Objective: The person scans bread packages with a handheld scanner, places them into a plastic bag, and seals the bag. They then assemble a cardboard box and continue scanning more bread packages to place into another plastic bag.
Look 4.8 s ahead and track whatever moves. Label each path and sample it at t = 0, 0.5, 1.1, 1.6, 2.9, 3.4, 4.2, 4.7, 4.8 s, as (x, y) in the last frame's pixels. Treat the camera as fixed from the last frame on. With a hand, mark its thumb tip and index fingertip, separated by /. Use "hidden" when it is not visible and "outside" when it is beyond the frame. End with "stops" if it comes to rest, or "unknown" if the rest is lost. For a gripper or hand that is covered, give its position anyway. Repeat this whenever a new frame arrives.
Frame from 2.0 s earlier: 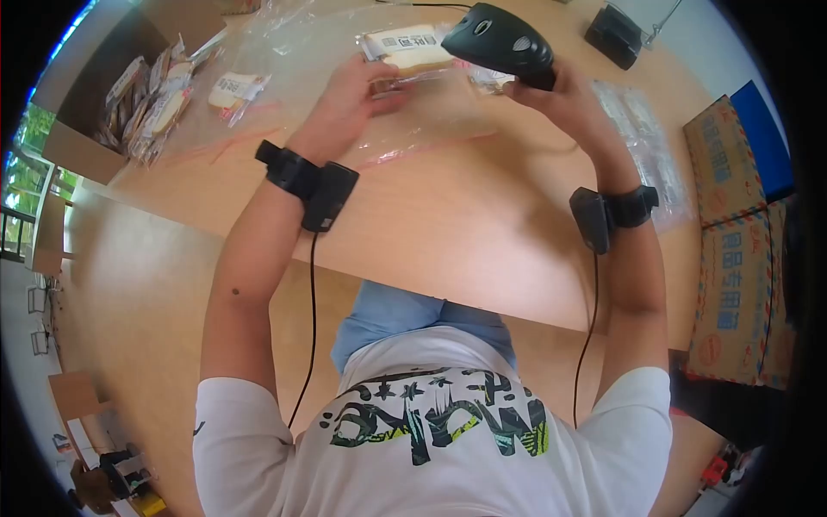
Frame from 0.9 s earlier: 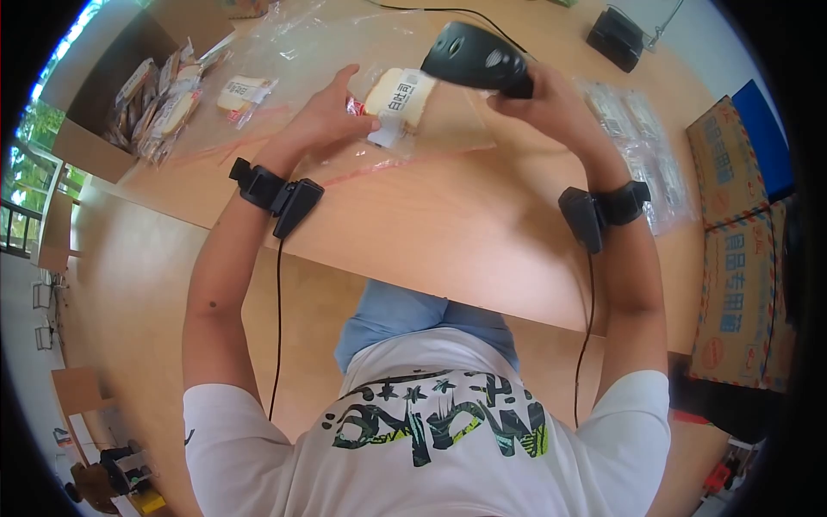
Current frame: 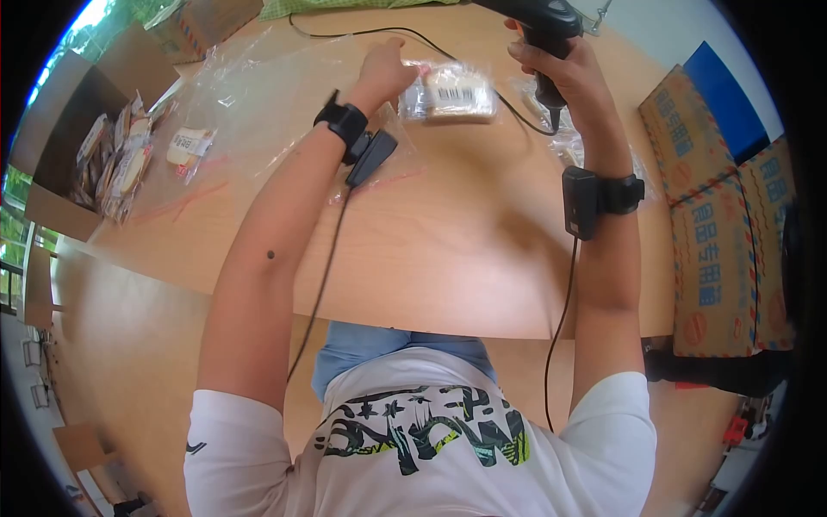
black handheld barcode scanner: (543, 18) (515, 18) (453, 46) (447, 56) (450, 32) (421, 74) (423, 59) (407, 72) (404, 74)
wrapped white toast slice: (451, 93) (424, 68) (414, 71) stops
wrapped white toast slice: (190, 147) (190, 147) (190, 147) (194, 141) (298, 131) (349, 56) (343, 77) (336, 82) (336, 82)
left hand: (418, 63)/(408, 43) (409, 87)/(389, 53) (179, 167)/(179, 132) (200, 146)/(194, 130) (266, 150)/(257, 148) (331, 90)/(328, 81) (321, 110)/(327, 100) stops
right hand: (514, 49)/(510, 27) (504, 56)/(504, 36) (457, 87)/(471, 80) (456, 96)/(465, 84) (449, 73)/(459, 58) (433, 115)/(445, 97) (412, 98)/(421, 82) (395, 111)/(403, 90) (394, 114)/(402, 93)

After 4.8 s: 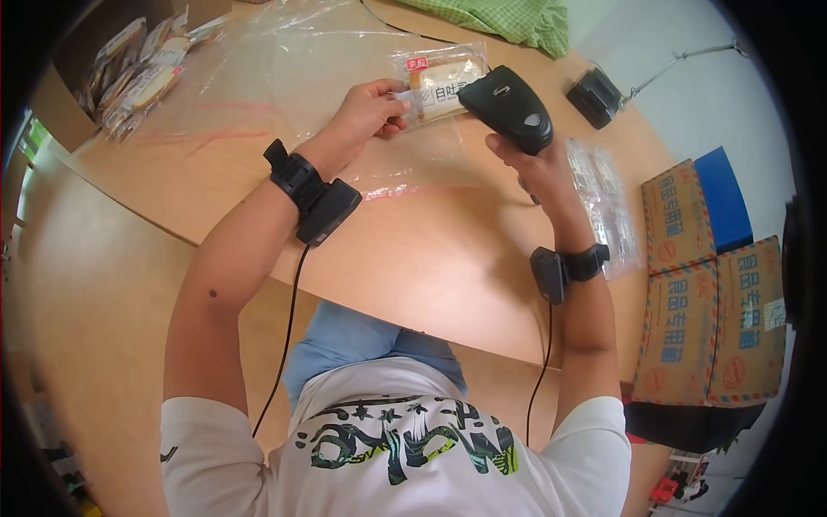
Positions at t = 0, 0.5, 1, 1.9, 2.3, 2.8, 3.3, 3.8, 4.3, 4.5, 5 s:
black handheld barcode scanner: (508, 109) (610, 99) (601, 105) (543, 112) (544, 106) (530, 104) (511, 108) (502, 111) (588, 72) (564, 72) (536, 76)
wrapped white toast slice: (443, 85) (468, 65) (486, 97) stops
wrapped white toast slice: hidden hidden hidden (151, 44) (348, 108) (407, 128) (446, 87) (450, 80) (435, 79) (433, 79) (420, 68)
left hand: (408, 103)/(409, 93) (432, 74)/(430, 76) (382, 36)/(369, 30) (144, 63)/(144, 69) (341, 129)/(364, 127) (362, 119)/(339, 123) (418, 87)/(400, 94) (421, 92)/(409, 99) (381, 84)/(378, 91) (378, 81)/(377, 89) (368, 75)/(363, 86)
right hand: (488, 139)/(496, 122) (579, 112)/(584, 102) (578, 117)/(581, 104) (531, 144)/(538, 132) (530, 139)/(538, 126) (518, 138)/(522, 118) (501, 144)/(508, 117) (490, 147)/(499, 125) (570, 95)/(584, 85) (550, 89)/(569, 85) (522, 86)/(538, 83)

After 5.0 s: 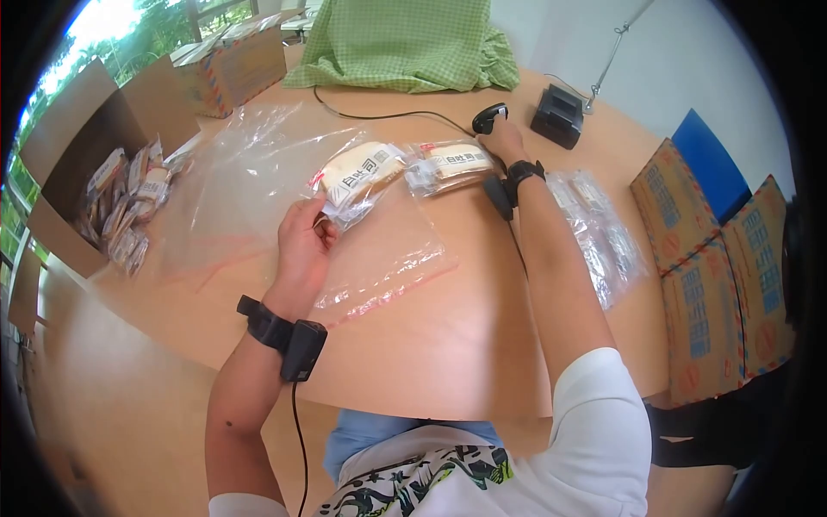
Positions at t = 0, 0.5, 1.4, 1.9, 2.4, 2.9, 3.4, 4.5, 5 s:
wrapped white toast slice: (358, 176) (423, 128) (437, 147) (437, 147) (437, 147) (424, 131) (428, 104) (468, 319) (457, 355)
clear zip bag with red strip: (359, 252) (359, 252) (324, 270) (327, 310) (333, 299) (347, 293) (356, 297) (332, 282) (340, 300)
left hand: (317, 194)/(317, 205) (372, 139)/(373, 143) (342, 353)/(345, 332) (338, 351)/(338, 342) (344, 325)/(344, 316) (352, 329)/(350, 322) (348, 328)/(346, 322) (357, 328)/(356, 322) (372, 323)/(372, 312)
right hand: (479, 135)/(494, 126) (477, 179)/(484, 169) (433, 332)/(423, 298) (445, 381)/(429, 353) (476, 232)/(476, 209) (431, 144)/(441, 115) (445, 103)/(447, 104) (514, 312)/(501, 298) (488, 341)/(467, 319)

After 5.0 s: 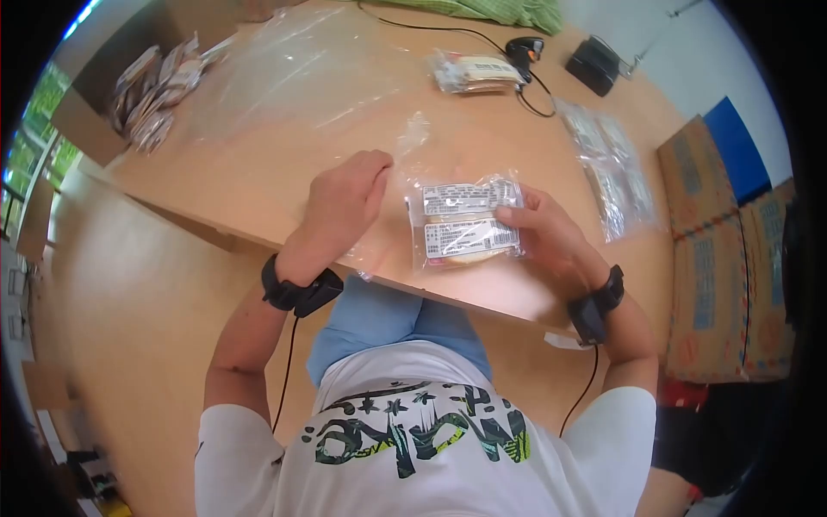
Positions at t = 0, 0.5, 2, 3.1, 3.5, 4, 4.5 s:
wrapped white toast slice: (465, 221) (457, 199) (391, 124) (358, 155) (399, 137) (420, 139) (423, 152)
clear zip bag with red strip: (355, 174) (352, 175) (362, 140) (400, 159) (439, 160) (415, 174) (431, 169)
left hand: (385, 172)/(387, 162) (393, 166)/(396, 157) (444, 181)/(446, 169) (427, 181)/(433, 174) (451, 197)/(459, 192) (437, 312)/(453, 256) (432, 299)/(453, 258)
right hand: (499, 209)/(480, 191) (496, 188)/(480, 176) (437, 150)/(420, 119) (417, 175)/(402, 152) (433, 175)/(414, 149) (449, 179)/(444, 140) (448, 199)/(448, 158)

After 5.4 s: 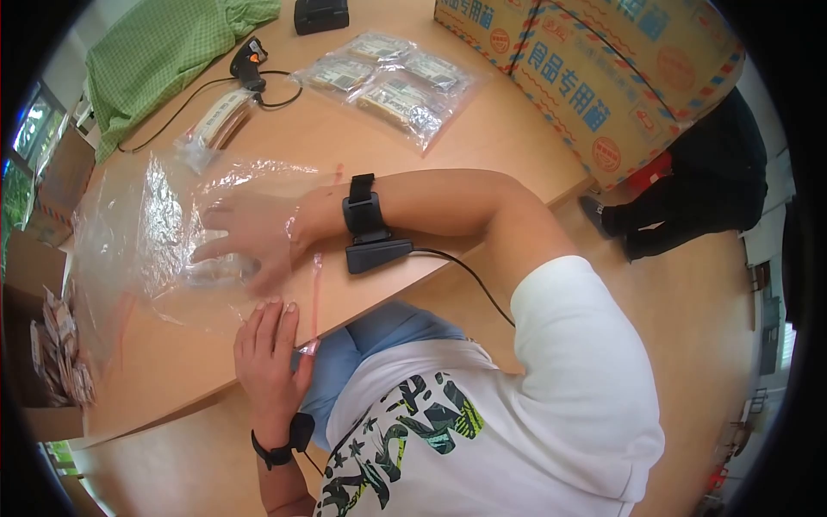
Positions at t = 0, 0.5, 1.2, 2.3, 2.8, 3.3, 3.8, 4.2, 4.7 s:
wrapped white toast slice: (217, 262) (218, 220) (217, 191) (145, 220) (160, 265) stops
clear zip bag with red strip: (239, 239) (236, 252) (237, 243) (231, 196) (237, 269) (252, 249) (230, 276) (231, 272) (236, 265)
left hand: (306, 343)/(292, 310) (303, 343)/(291, 310) (299, 346)/(292, 318) (327, 329)/(305, 288) (314, 404)/(286, 378) (279, 371)/(260, 358) (290, 361)/(277, 335) (297, 341)/(292, 317) (238, 340)/(206, 315)
right hand: (253, 286)/(206, 260) (221, 206)/(219, 223) (239, 192)/(227, 189) (159, 146)/(144, 138) (283, 362)/(246, 361) (243, 288)/(214, 244) (224, 239)/(221, 229) (210, 251)/(188, 221) (214, 252)/(183, 236)

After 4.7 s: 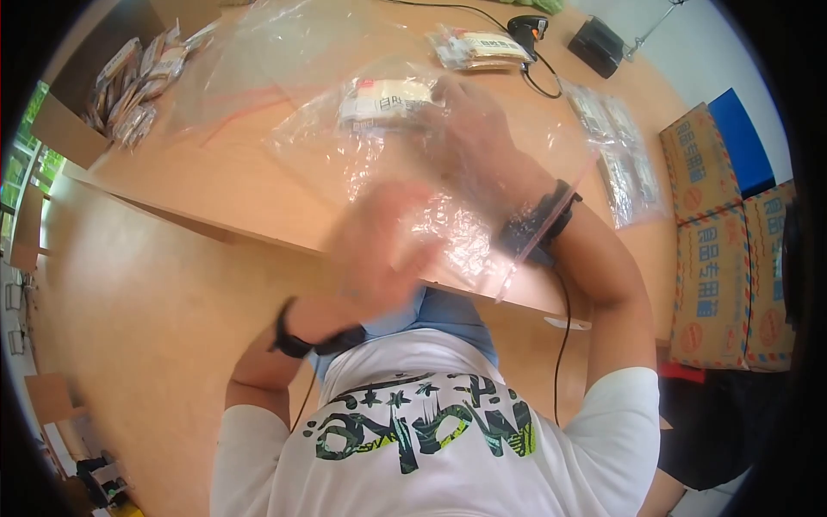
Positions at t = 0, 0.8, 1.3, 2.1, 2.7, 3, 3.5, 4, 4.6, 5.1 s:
wrapped white toast slice: (479, 48) (479, 48) (479, 48) (479, 48) (475, 49) (488, 47) (553, 150) (554, 154) (577, 291) (578, 274)
wrapped white toast slice: (390, 103) (383, 106) (342, 107) (366, 91) stops
clear zip bag with red strip: (426, 168) (423, 184) (387, 180) (394, 166) (395, 167) (395, 167) (395, 167) (395, 167) (396, 176) (389, 172)
left hand: (437, 240)/(431, 192) (357, 232)/(333, 174) (430, 302)/(431, 232) (422, 286)/(411, 216) (430, 224)/(416, 174) (429, 224)/(415, 179) (428, 229)/(415, 185) (489, 264)/(491, 227) (469, 255)/(473, 251) (469, 281)/(462, 264)
right hand: (428, 141)/(415, 102) (424, 153)/(433, 148) (393, 166)/(356, 137) (528, 195)/(490, 162) (488, 48)/(523, 67) (511, 48)/(530, 47) (584, 109)/(588, 100) (563, 187)/(581, 146) (611, 269)/(582, 232) (616, 258)/(585, 222)

